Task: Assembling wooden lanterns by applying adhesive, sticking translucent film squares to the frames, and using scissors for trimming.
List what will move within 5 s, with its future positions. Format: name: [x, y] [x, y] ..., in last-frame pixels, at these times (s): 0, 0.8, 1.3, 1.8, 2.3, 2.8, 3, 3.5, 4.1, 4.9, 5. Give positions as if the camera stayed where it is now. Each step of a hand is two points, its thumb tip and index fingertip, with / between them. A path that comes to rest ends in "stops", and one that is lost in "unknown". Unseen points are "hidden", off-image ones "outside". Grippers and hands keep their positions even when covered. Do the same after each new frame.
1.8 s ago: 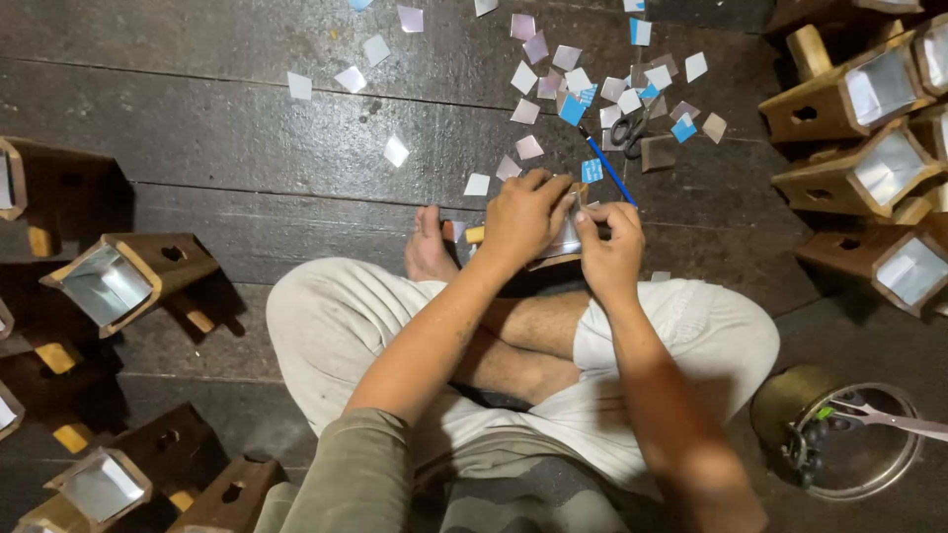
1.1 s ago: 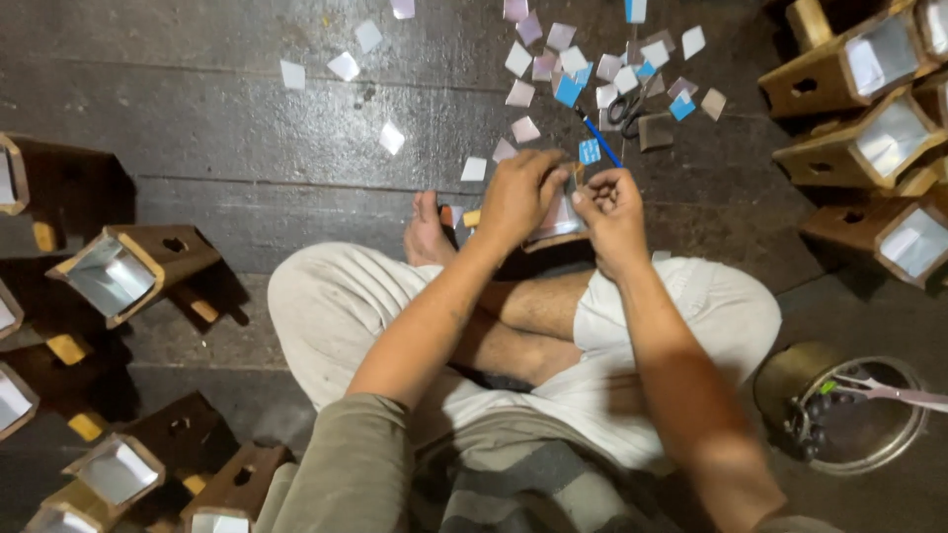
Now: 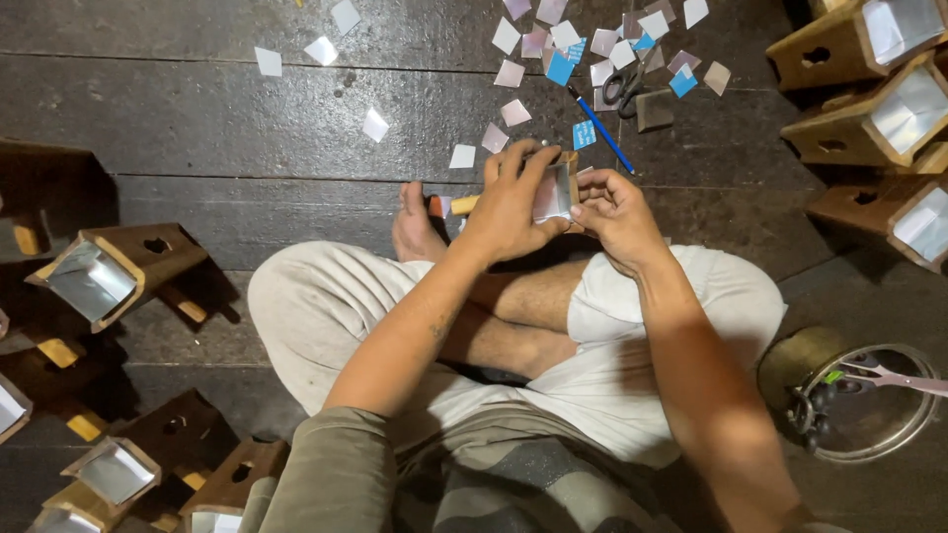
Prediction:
wooden lantern with handle: [542, 195] [544, 197] [543, 198] [539, 190] [542, 199] [543, 204] [540, 203] [538, 203] [539, 213] [522, 208] [522, 208]
left hand: [565, 223]/[555, 146] [559, 220]/[499, 113] [525, 207]/[527, 141] [525, 211]/[514, 135] [525, 222]/[505, 138] [529, 175]/[544, 156] [526, 169]/[540, 161] [543, 173]/[535, 161] [555, 179]/[543, 165] [508, 233]/[483, 174] [506, 234]/[484, 164]
right hand: [566, 209]/[575, 179] [567, 208]/[579, 181] [568, 186]/[576, 181] [562, 182]/[572, 174] [555, 225]/[574, 172] [547, 201]/[567, 194] [556, 189]/[572, 197] [557, 190]/[574, 194] [564, 189]/[575, 198] [548, 216]/[555, 200] [550, 222]/[558, 194]

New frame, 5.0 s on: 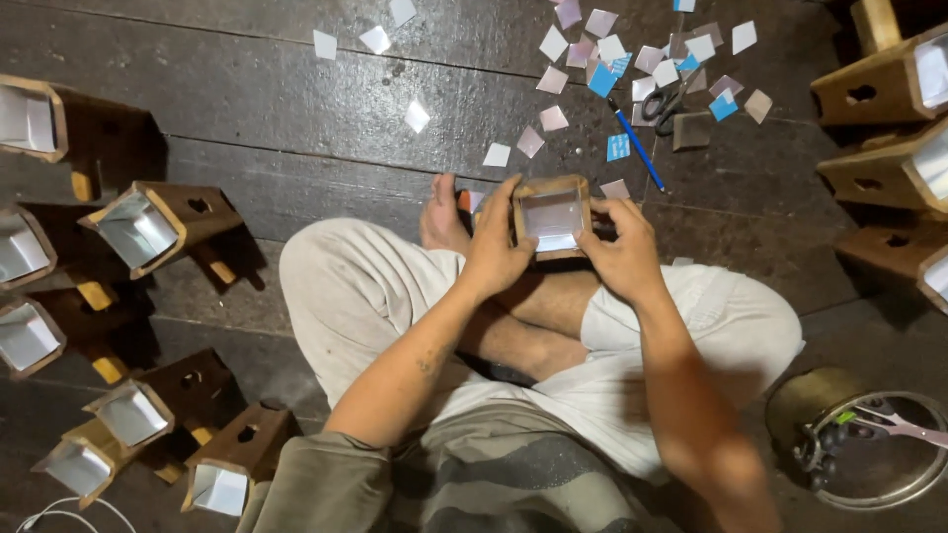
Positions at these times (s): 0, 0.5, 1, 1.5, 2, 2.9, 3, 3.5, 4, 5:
wooden lantern with handle: [552, 218] [559, 190] [547, 202] [539, 208] [544, 212] [562, 171] [554, 174] [550, 176] [544, 173] [793, 261]
left hand: [533, 241]/[520, 172] [530, 237]/[510, 164] [526, 234]/[507, 174] [515, 188]/[502, 172] [517, 197]/[509, 183] [525, 223]/[510, 167] [525, 214]/[501, 165] [516, 209]/[501, 164] [530, 257]/[478, 143] [820, 398]/[869, 287]
right hand: [578, 234]/[589, 208] [566, 242]/[594, 203] [564, 240]/[585, 201] [558, 245]/[581, 210] [570, 245]/[583, 207] [568, 235]/[604, 212] [559, 238]/[593, 216] [550, 240]/[583, 217] [562, 209]/[579, 179] [764, 329]/outside

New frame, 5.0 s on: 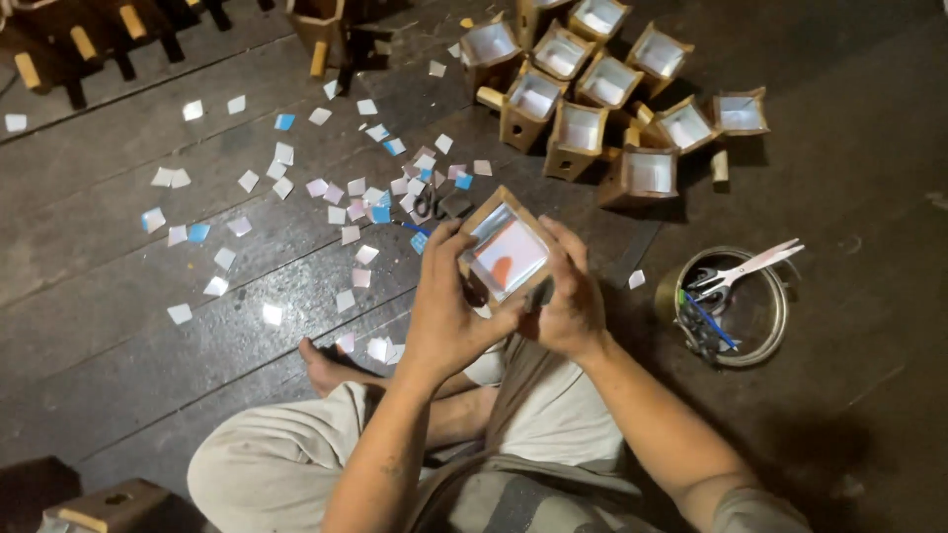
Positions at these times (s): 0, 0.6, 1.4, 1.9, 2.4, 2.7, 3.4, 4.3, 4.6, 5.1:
wooden lantern with handle: [507, 252] [827, 189] [724, 211] hidden hidden hidden [663, 188] stops
wooden lantern with handle: outside outside outside outside outside [64, 515] [312, 258] [348, 274] [341, 273] [330, 272]
folded translucent film liner: outside outside outside outside outside [64, 511] [324, 246] [382, 269] stops
left hand: [524, 307]/[474, 240] [287, 358]/[221, 325] [316, 334]/[278, 305] outside outside outside [288, 271]/[266, 226] [334, 274]/[331, 266] [345, 281]/[334, 263] [354, 282]/[336, 262]
right hand: [509, 296]/[550, 237] [796, 197]/[844, 202] [701, 223]/[742, 210] unknown

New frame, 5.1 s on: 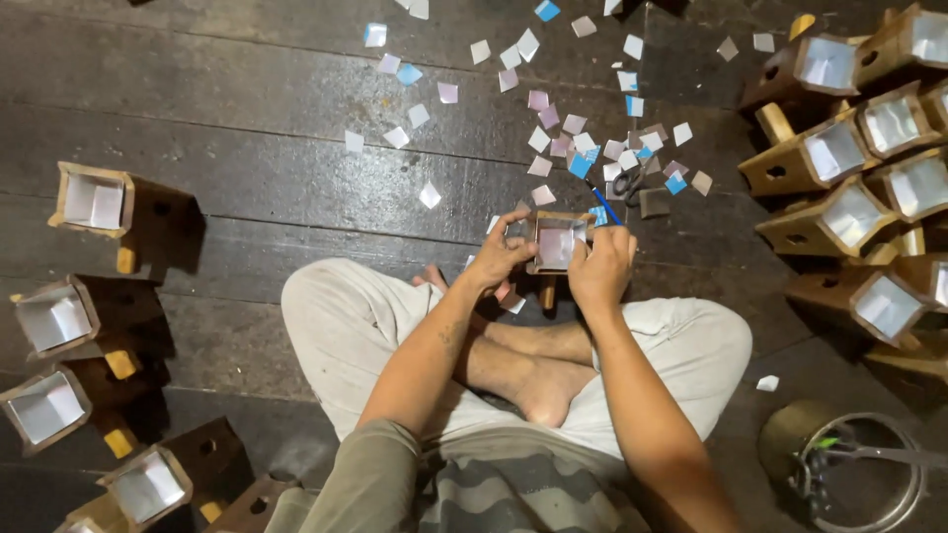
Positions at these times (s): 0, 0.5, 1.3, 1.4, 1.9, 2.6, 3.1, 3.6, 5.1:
wooden lantern with handle: [558, 246] [553, 259] [547, 277] [546, 318] [546, 318] [546, 318] [546, 318] [546, 318] hidden
folded translucent film liner: [560, 244] [557, 249] [586, 252] [592, 249] [604, 276] [564, 290] [583, 285] stops
left hand: [538, 247]/[525, 213] [542, 251]/[528, 215] [531, 246]/[509, 217] [561, 262]/[547, 211] [588, 270]/[620, 249] [574, 272]/[569, 272] [577, 283]/[587, 267] [576, 291]/[588, 272] [573, 289]/[583, 278]
right hand: [575, 244]/[585, 240] [568, 243]/[574, 199] [619, 227]/[614, 224] [632, 245]/[622, 246] [622, 276]/[622, 279] [588, 287]/[587, 282] [611, 285]/[622, 268] [622, 293]/[613, 275] [621, 292]/[624, 279]

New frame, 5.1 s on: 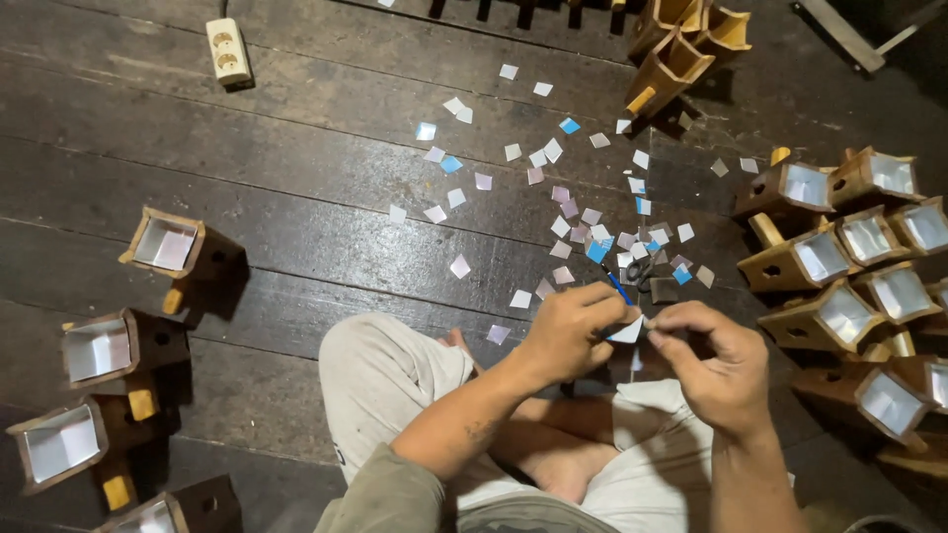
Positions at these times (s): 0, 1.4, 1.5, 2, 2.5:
right hand: [654, 338]/[658, 325] [644, 353]/[651, 341] [647, 354]/[664, 320] [642, 355]/[653, 340] [654, 345]/[674, 310]

